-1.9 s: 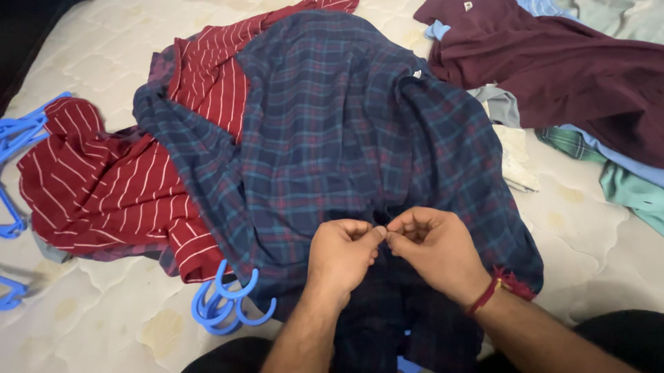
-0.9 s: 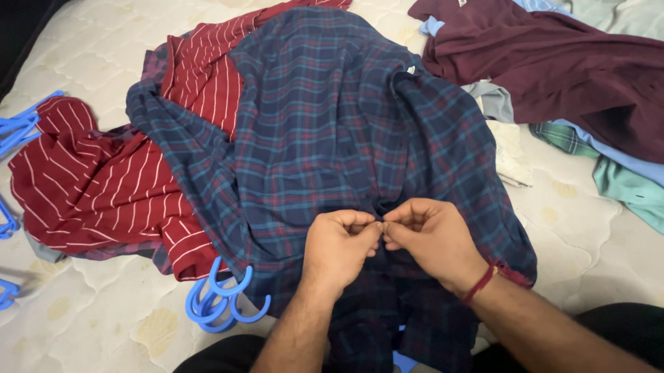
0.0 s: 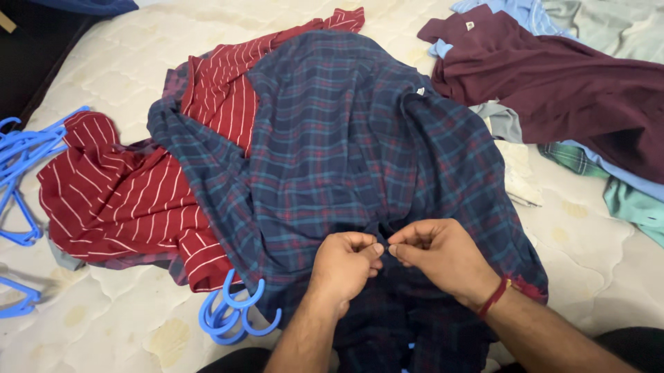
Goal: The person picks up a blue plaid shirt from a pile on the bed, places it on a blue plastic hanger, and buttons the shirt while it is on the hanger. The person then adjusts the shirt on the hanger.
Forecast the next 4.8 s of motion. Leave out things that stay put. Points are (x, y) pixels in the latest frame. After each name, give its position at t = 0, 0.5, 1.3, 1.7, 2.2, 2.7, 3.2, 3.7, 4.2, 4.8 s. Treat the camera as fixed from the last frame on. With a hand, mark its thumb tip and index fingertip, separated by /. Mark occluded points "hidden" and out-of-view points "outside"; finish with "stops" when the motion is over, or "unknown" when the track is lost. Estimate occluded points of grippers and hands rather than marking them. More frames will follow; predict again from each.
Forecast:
blue plaid shirt: (370, 197) (370, 196) (368, 197) (369, 199) (370, 197) (372, 193) (371, 192) (404, 219) (403, 232) (407, 230)
blue plastic hanger: (411, 347) (411, 347) (411, 347) (411, 347) (411, 347) (411, 347) outside outside outside outside
left hand: (381, 244)/(385, 250) (381, 246)/(383, 246) (391, 249)/(388, 257) (386, 242)/(384, 249) (386, 248)/(387, 252) (380, 251)/(376, 250) (246, 227)/(223, 226) (213, 283)/(207, 287) (344, 319)/(342, 310) (372, 357)/(355, 319)
right hand: (394, 248)/(390, 246) (395, 249)/(391, 246) (391, 259)/(387, 242) (393, 250)/(388, 239) (396, 249)/(397, 238) (401, 250)/(404, 240) (488, 220)/(511, 209) (599, 248)/(628, 239) (470, 309)/(471, 303) (451, 317)/(454, 301)

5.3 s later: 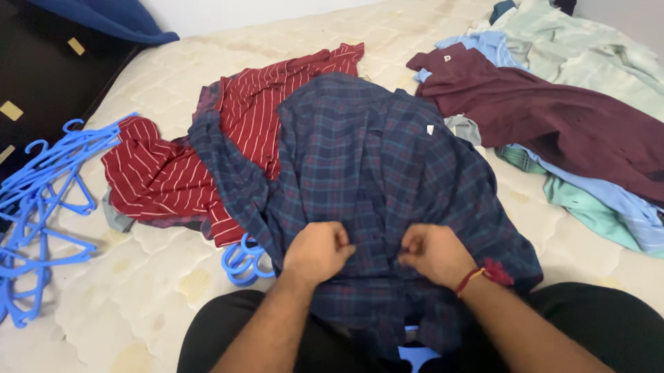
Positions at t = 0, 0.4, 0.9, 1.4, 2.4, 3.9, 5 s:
blue plastic hanger: (417, 354) (410, 325) stops
left hand: (353, 252)/(344, 247) (381, 243)/(359, 240) (373, 242)/(355, 236) (377, 244)/(355, 237) (354, 238)/(353, 229) (375, 232)/(368, 228) (379, 233)/(372, 233)
right hand: (402, 259)/(408, 250) (408, 240)/(406, 224) (407, 235)/(409, 228) (393, 242)/(395, 227) (378, 250)/(369, 238) (384, 231)/(384, 230) (385, 231)/(383, 233)

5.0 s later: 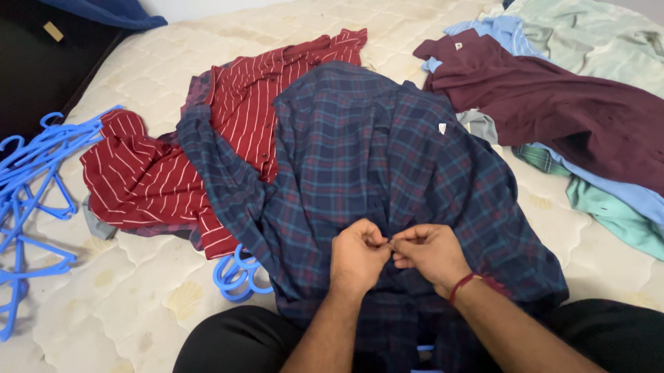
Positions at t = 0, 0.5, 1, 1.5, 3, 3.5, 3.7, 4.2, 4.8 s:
blue plaid shirt: (389, 199) (391, 198) (391, 198) (390, 198) (382, 188) (377, 185) stops
left hand: (388, 243)/(381, 243) (385, 240)/(371, 235) (387, 239)/(374, 233) (377, 239)/(381, 237) (351, 185)/(347, 182) (375, 194)/(357, 186) (373, 193)/(365, 187) (368, 191)/(358, 188) (368, 188)/(360, 197)
right hand: (394, 240)/(391, 241) (393, 242)/(387, 240) (393, 246)/(394, 238) (392, 247)/(392, 241) (394, 216)/(383, 186) (400, 195)/(394, 183) (393, 197)/(385, 179) (403, 210)/(390, 200) (400, 200)/(396, 197)

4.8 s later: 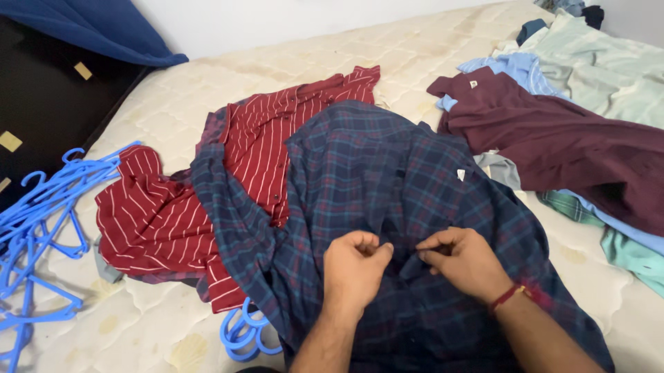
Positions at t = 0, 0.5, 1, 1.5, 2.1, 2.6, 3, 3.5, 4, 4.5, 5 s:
left hand: (390, 245)/(382, 254) (413, 255)/(413, 259) (415, 248)/(415, 253) (414, 251)/(412, 259) (413, 251)/(411, 259) (407, 247)/(407, 252) (405, 249)/(410, 254) (403, 246)/(405, 248) (404, 246)/(404, 248) (374, 231)/(374, 231) (249, 235)/(235, 236)
right hand: (423, 256)/(419, 252) (417, 248)/(418, 240) (420, 249)/(411, 241) (422, 247)/(419, 230) (421, 247)/(417, 246) (422, 245)/(416, 241) (421, 244)/(419, 240) (415, 250)/(410, 242) (414, 247)/(414, 239) (433, 243)/(433, 228) (514, 226)/(539, 224)

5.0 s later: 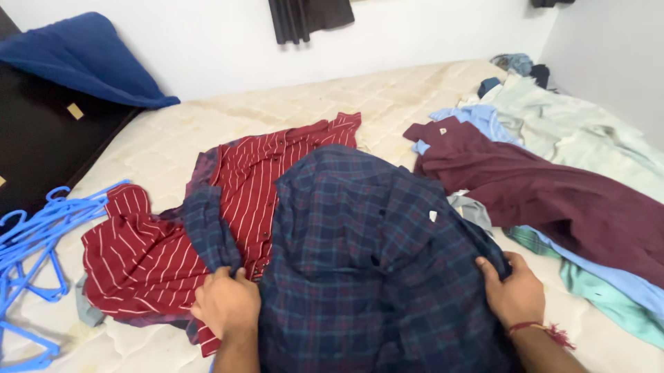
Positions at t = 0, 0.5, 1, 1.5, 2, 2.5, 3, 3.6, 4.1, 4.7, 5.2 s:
blue plaid shirt: (376, 269) (409, 290) (406, 298) (402, 284) (399, 280) stops
left hand: (240, 270)/(225, 271) (183, 297)/(155, 294) (320, 289)/(287, 254) (320, 254)/(308, 243) (362, 202)/(346, 204) (409, 282)/(374, 254) (398, 265)/(372, 257) (384, 264)/(378, 265) (388, 279)/(384, 279) (390, 272)/(386, 272) (394, 274)/(389, 274)
right hand: (484, 259)/(505, 257) (567, 284)/(578, 272) (454, 294)/(472, 279) (421, 287)/(423, 267) (430, 278)/(430, 263) (441, 271)/(439, 245) (426, 273)/(438, 259) (426, 268)/(426, 261) (426, 274)/(421, 267) (426, 284)/(433, 280) (422, 287)/(432, 268)

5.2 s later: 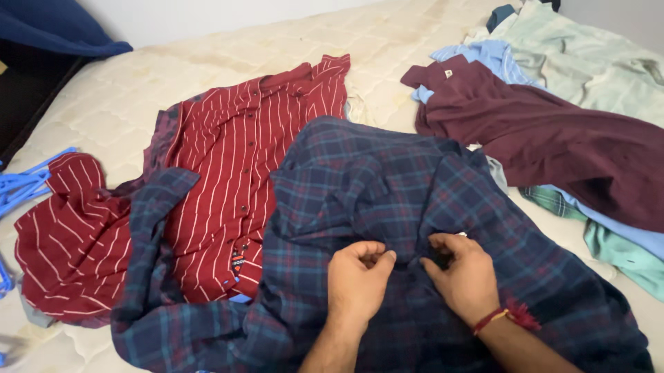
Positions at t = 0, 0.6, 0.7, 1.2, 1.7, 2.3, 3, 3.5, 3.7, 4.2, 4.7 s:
left hand: (392, 251)/(386, 249) (394, 253)/(388, 251) (394, 253)/(388, 252) (405, 252)/(398, 251) (410, 258)/(406, 255) (411, 260)/(408, 254) (403, 249)/(407, 251) (407, 252)/(406, 253) (404, 252)/(402, 252) (402, 254)/(398, 256) (407, 255)/(405, 255)
right hand: (424, 260)/(435, 238) (431, 260)/(437, 240) (431, 261)/(436, 243) (424, 256)/(422, 249) (425, 258)/(419, 249) (425, 256)/(424, 246) (415, 254)/(418, 248) (413, 255)/(411, 251) (413, 257)/(408, 255) (412, 259)/(409, 254) (413, 256)/(411, 262)

